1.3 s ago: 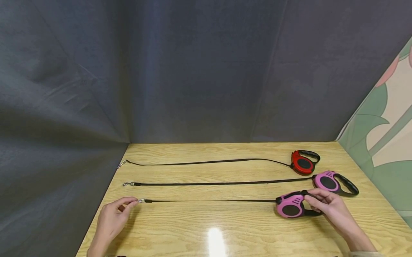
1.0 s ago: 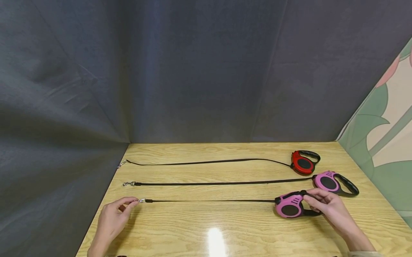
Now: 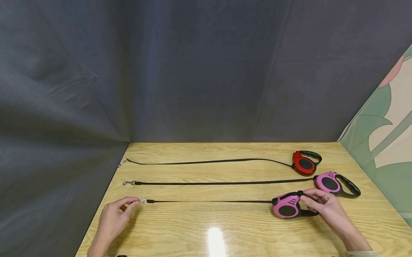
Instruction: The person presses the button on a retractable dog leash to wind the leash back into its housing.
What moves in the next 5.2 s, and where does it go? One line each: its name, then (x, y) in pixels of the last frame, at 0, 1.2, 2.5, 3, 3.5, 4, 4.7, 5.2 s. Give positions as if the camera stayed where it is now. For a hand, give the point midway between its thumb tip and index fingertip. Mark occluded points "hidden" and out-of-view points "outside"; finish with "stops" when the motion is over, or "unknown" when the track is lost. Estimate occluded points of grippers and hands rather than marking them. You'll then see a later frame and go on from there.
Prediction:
pink retractable dog leash: (288, 206) (285, 206) (281, 207) (278, 208) (278, 207) (277, 207) (274, 207) (272, 206)
left hand: (144, 201) (146, 201) (149, 202) (151, 203) (153, 203) (153, 203) stops
right hand: (306, 197) (302, 196) (297, 196) (294, 197) (294, 197) (293, 197) (290, 196) (288, 195)

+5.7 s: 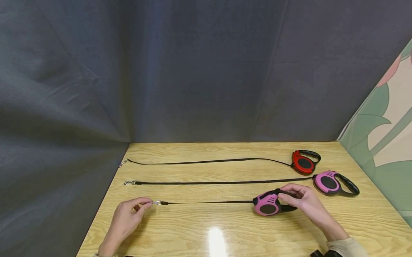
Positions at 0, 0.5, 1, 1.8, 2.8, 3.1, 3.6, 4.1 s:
pink retractable dog leash: (268, 204) (262, 204) (258, 205) (257, 206) (253, 206) (251, 206) (249, 207) (247, 207)
left hand: (157, 204) (160, 204) (163, 206) (165, 207) (165, 208) (166, 207) stops
right hand: (284, 194) (278, 194) (273, 195) (271, 196) (268, 196) (267, 196) (265, 197) (262, 198)

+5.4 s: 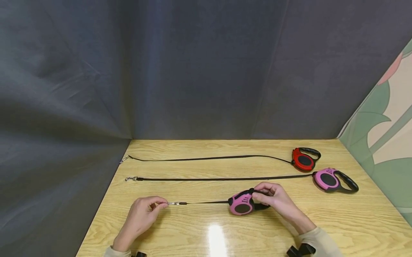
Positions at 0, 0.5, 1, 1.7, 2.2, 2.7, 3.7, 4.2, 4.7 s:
pink retractable dog leash: (243, 203) (239, 204) (233, 205) (226, 209) (226, 207) (225, 203) (219, 203) stops
left hand: (172, 206) (174, 205) (179, 207) (197, 211) (199, 210) (202, 212) (217, 204) (214, 194) (217, 204)
right hand: (257, 194) (253, 194) (247, 195) (240, 198) (240, 197) (240, 193) (236, 192) (237, 200) (236, 204)

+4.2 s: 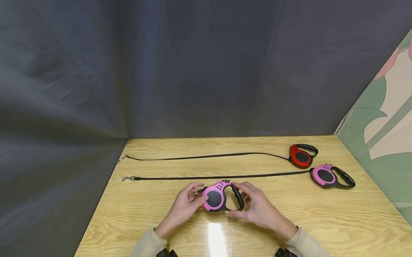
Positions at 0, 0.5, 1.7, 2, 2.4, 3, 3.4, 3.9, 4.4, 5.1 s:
left hand: (212, 192) (215, 202) (187, 190) (170, 187) (152, 184) (134, 180) (132, 178) (131, 182) (129, 186) (129, 185)
right hand: (235, 198) (234, 202) (262, 184) (281, 178) (303, 173) (340, 166) (344, 167) (344, 171) (347, 165) (342, 166)

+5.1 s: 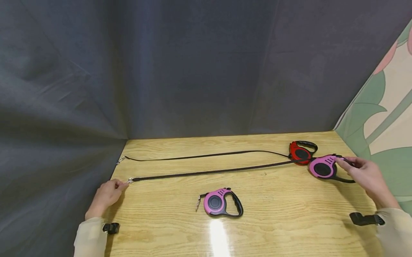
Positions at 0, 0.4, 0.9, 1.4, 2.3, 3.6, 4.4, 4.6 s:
pink retractable dog leash: (325, 167) (325, 168) (328, 173) (332, 173) (333, 173) (321, 164) (314, 165) (314, 165)
left hand: (129, 186) (121, 180) (110, 177) (108, 178) (111, 179) (115, 182) (119, 183) (120, 183)
right hand: (342, 163) (344, 165) (346, 167) (351, 165) (353, 164) (346, 160) (339, 161) (340, 161)

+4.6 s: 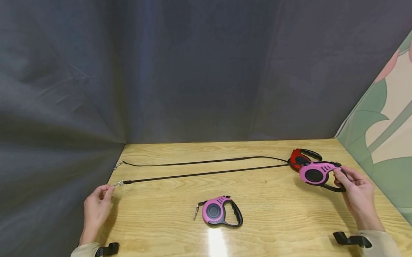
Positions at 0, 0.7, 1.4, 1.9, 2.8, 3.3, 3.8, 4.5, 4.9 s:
pink retractable dog leash: (317, 173) (313, 173) (313, 173) (312, 174) (309, 175) (308, 176) (307, 176) (305, 177) (303, 177)
right hand: (342, 169) (338, 169) (338, 169) (338, 170) (335, 170) (334, 171) (332, 172) (329, 172) (327, 172)

